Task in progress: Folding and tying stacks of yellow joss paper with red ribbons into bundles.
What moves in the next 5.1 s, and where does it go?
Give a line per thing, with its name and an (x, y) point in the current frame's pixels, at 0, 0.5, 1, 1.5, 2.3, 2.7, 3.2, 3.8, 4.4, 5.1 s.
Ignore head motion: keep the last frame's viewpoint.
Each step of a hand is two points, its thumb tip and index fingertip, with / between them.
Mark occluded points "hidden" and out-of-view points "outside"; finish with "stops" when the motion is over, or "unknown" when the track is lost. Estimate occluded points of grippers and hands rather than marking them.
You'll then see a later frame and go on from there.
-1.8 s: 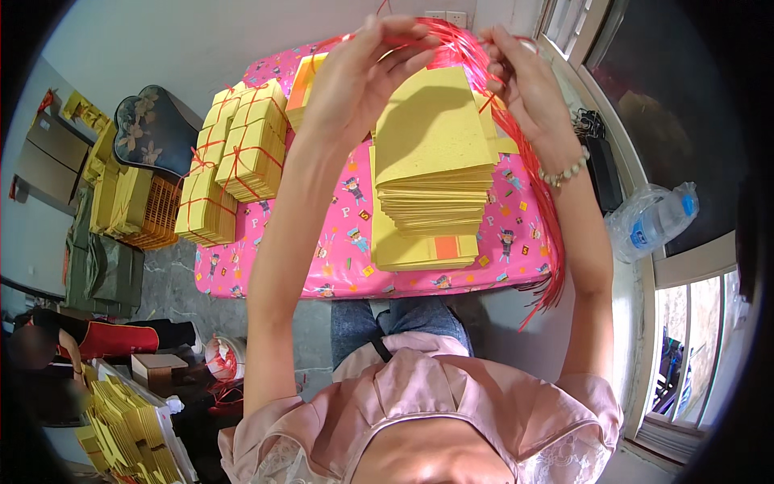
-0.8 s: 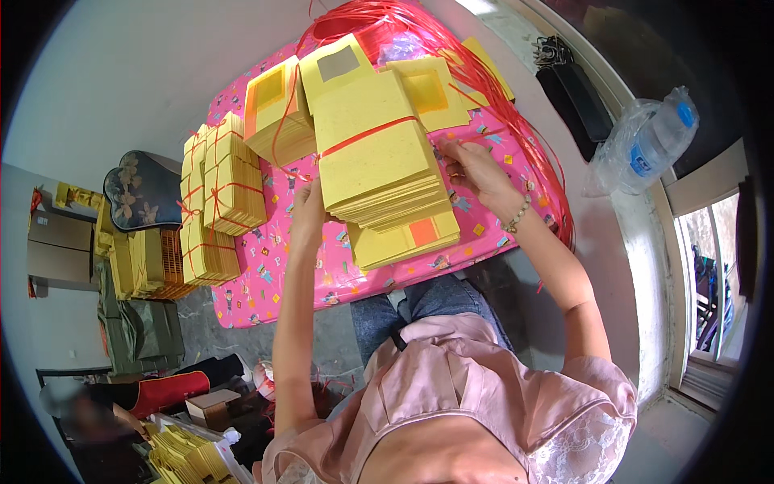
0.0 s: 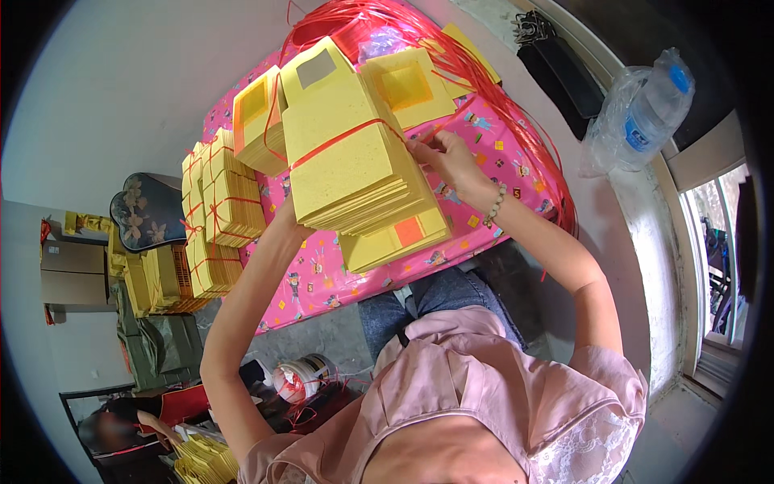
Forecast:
stack of folded yellow joss paper: (353, 157) (360, 153) (341, 161) (319, 177) (341, 138) (332, 145) (338, 160) (346, 176) (354, 187) (354, 187)
red ribbon strand: (341, 137) (348, 134) (328, 146) (323, 171) (258, 147) (281, 154) (356, 233) (354, 226) (344, 170) (356, 173)
left hand: (315, 155)/(332, 153) (319, 150)/(342, 146) (315, 147)/(345, 138) (295, 162)/(329, 144) (266, 144)/(274, 120) (282, 145)/(283, 120) (370, 198)/(361, 163) (365, 203)/(360, 174) (343, 139)/(336, 131) (345, 132)/(344, 134)
right hand: (407, 143)/(410, 148) (413, 142)/(419, 150) (407, 138)/(405, 142) (393, 130)/(385, 132) (372, 63)/(356, 74) (324, 29)/(319, 45) (315, 96)/(319, 106) (320, 105)/(321, 112) (334, 148)/(323, 139) (338, 112)/(344, 117)

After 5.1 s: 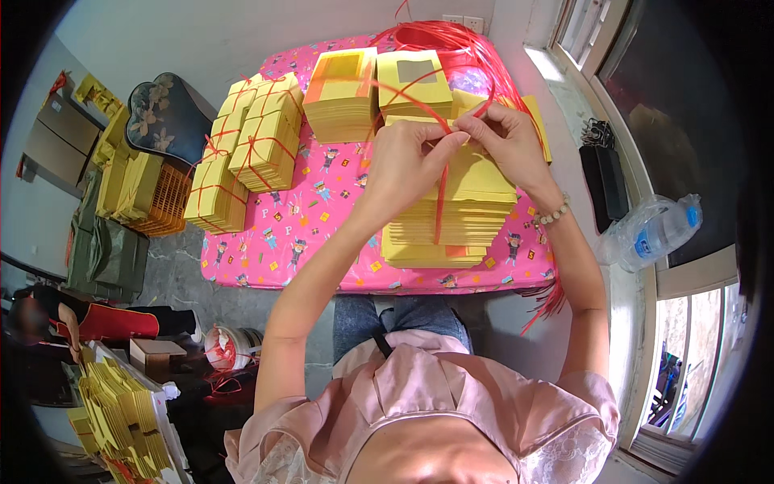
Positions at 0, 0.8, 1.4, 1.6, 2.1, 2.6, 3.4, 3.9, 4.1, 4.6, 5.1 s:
stack of folded yellow joss paper: (451, 194) (451, 194) (451, 194) (451, 194) (451, 194) (451, 194) (439, 185) (434, 200) (431, 178) (441, 160) (443, 161)
red ribbon strand: (444, 175) (451, 174) (448, 165) (448, 165) (444, 167) (439, 166) (432, 163) (423, 196) (424, 177) (441, 154) (445, 151)
left hand: (459, 139)/(448, 139) (442, 175)/(444, 169) (414, 165)/(420, 162) (411, 160)/(413, 160) (404, 159)/(403, 155) (386, 151)/(384, 144) (368, 186)/(375, 193) (344, 165)/(356, 169) (339, 143)/(352, 144) (352, 157)/(360, 158) (345, 127)/(357, 121)
right hand: (461, 120)/(456, 126) (458, 126)/(472, 130) (466, 131)/(473, 140) (470, 133)/(477, 138) (504, 157)/(505, 154) (508, 197)/(499, 197) (494, 201)/(486, 200) (514, 176)/(511, 174) (516, 142)/(517, 142) (512, 132)/(513, 132) (484, 97)/(483, 101)

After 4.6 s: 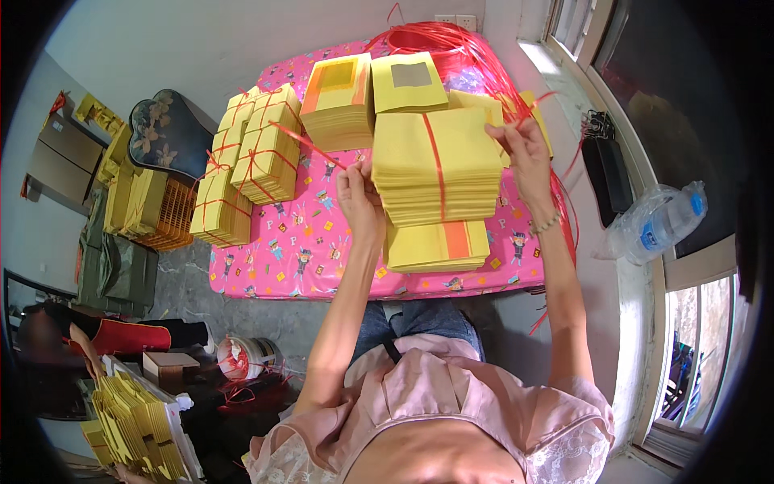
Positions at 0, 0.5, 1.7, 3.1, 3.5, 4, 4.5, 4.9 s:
red ribbon strand: (437, 157) (440, 154) (445, 166) (395, 124) (410, 143) (414, 143) (415, 143) (422, 145)
left hand: (348, 166)/(357, 166) (339, 136)/(351, 129) (379, 123)/(379, 139) (379, 120)/(386, 139) (362, 141)/(376, 146) (389, 150)/(391, 135) (371, 143)/(376, 135) (361, 139)/(365, 131)
right hand: (508, 129)/(508, 130) (475, 97)/(474, 100) (401, 130)/(393, 109) (399, 131)/(409, 117) (435, 137)/(448, 134) (443, 140)/(455, 137) (441, 143)/(454, 138) (448, 142)/(463, 138)

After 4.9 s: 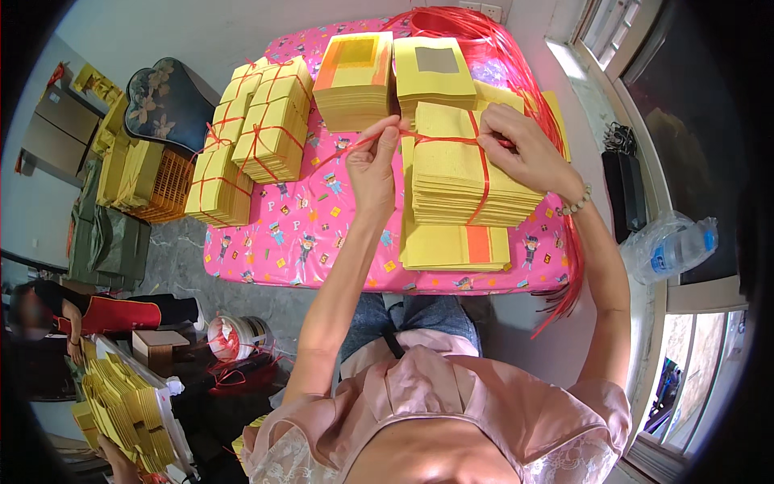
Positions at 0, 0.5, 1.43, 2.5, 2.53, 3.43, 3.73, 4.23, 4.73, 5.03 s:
stack of folded yellow joss paper: (473, 165) (473, 165) (473, 165) (473, 165) (473, 165) (473, 165) (473, 165) (473, 165) (447, 144) (333, 130)
red ribbon strand: (453, 140) (454, 139) (429, 131) (434, 128) (434, 128) (452, 136) (455, 137) (477, 138) (451, 129) (338, 131)
left hand: (387, 126)/(391, 116) (407, 112)/(414, 103) (431, 129)/(429, 129) (430, 129)/(432, 121) (430, 130)/(431, 121) (411, 143)/(407, 141) (411, 145)/(406, 144) (364, 146)/(384, 126) (379, 141)/(412, 131) (291, 168)/(324, 134)
right hand: (483, 141)/(498, 139) (480, 137)/(491, 133) (443, 157)/(446, 145) (449, 122)/(446, 123) (450, 122)/(447, 121) (478, 128)/(483, 127) (482, 128)/(487, 128) (557, 147)/(546, 133) (506, 177)/(520, 126) (396, 158)/(397, 71)

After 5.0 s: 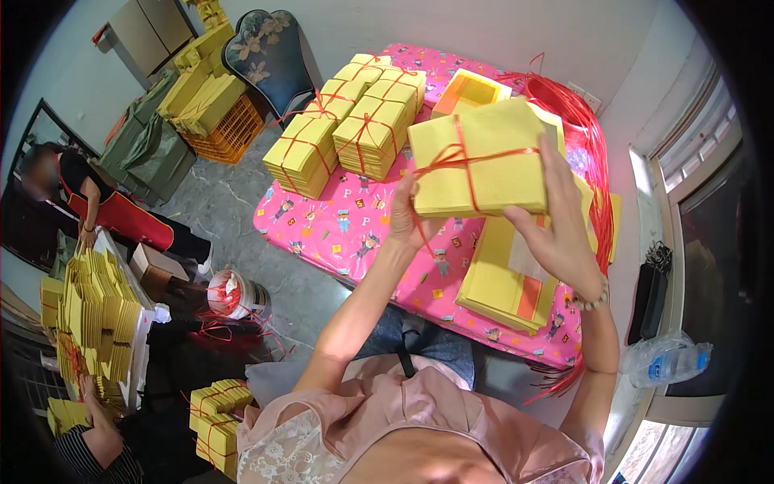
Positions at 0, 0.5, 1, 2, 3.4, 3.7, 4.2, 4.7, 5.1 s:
stack of folded yellow joss paper: (476, 160) (432, 136) (349, 45) (361, 52) stops
red ribbon strand: (464, 160) (387, 137) (328, 36) (361, 40) stops
yellow joss paper sheet with silver foil: (508, 272) (508, 272) (508, 272) (508, 272) (527, 260) stops
left hand: (406, 170)/(440, 154) (364, 154)/(405, 144) (316, 56)/(338, 62) (348, 70)/(340, 71) (483, 311)/(500, 291) (487, 310)/(499, 296) (491, 307)/(498, 297) (490, 308)/(499, 297) (492, 309)/(504, 290)
right hand: (510, 205)/(541, 138) (484, 174)/(509, 110) (590, 260)/(602, 243) (566, 298)/(575, 280) (529, 328)/(541, 304) (531, 327)/(539, 310) (536, 319)/(538, 312) stops

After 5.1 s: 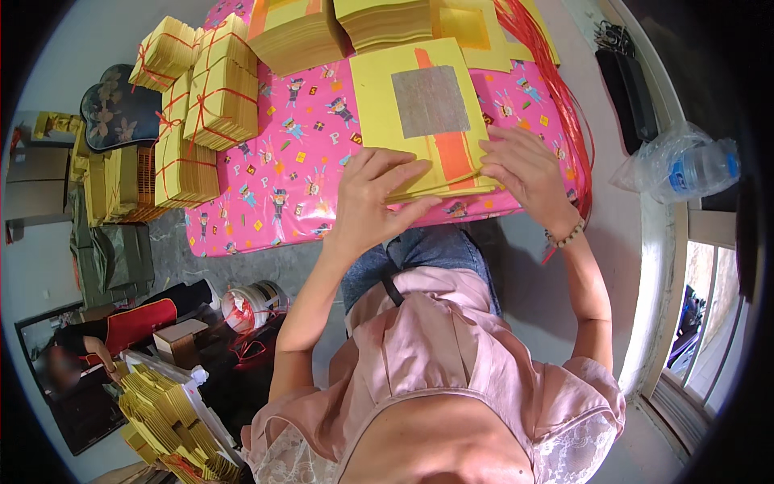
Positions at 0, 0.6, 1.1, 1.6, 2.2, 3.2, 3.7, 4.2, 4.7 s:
yellow joss paper sheet with silver foil: (421, 115) (419, 84) (417, 74) (420, 79) (413, 78) (413, 77) (410, 66) (453, 58) (524, 124)
left hand: (425, 194)/(425, 166) (421, 141)/(422, 101) (444, 130)/(429, 71) (446, 131)/(430, 74) (442, 134)/(429, 80) (441, 136)/(422, 81) (423, 111)/(418, 73) (437, 87)/(457, 50) (443, 196)/(443, 163)
right hand: (485, 173)/(488, 160) (470, 50)/(478, 67) (437, 20)/(449, 24) (413, 52)/(408, 47) (427, 59)/(414, 42) (448, 142)/(433, 95) (446, 100)/(434, 82) (497, 62)/(493, 56) (553, 140)/(554, 129)

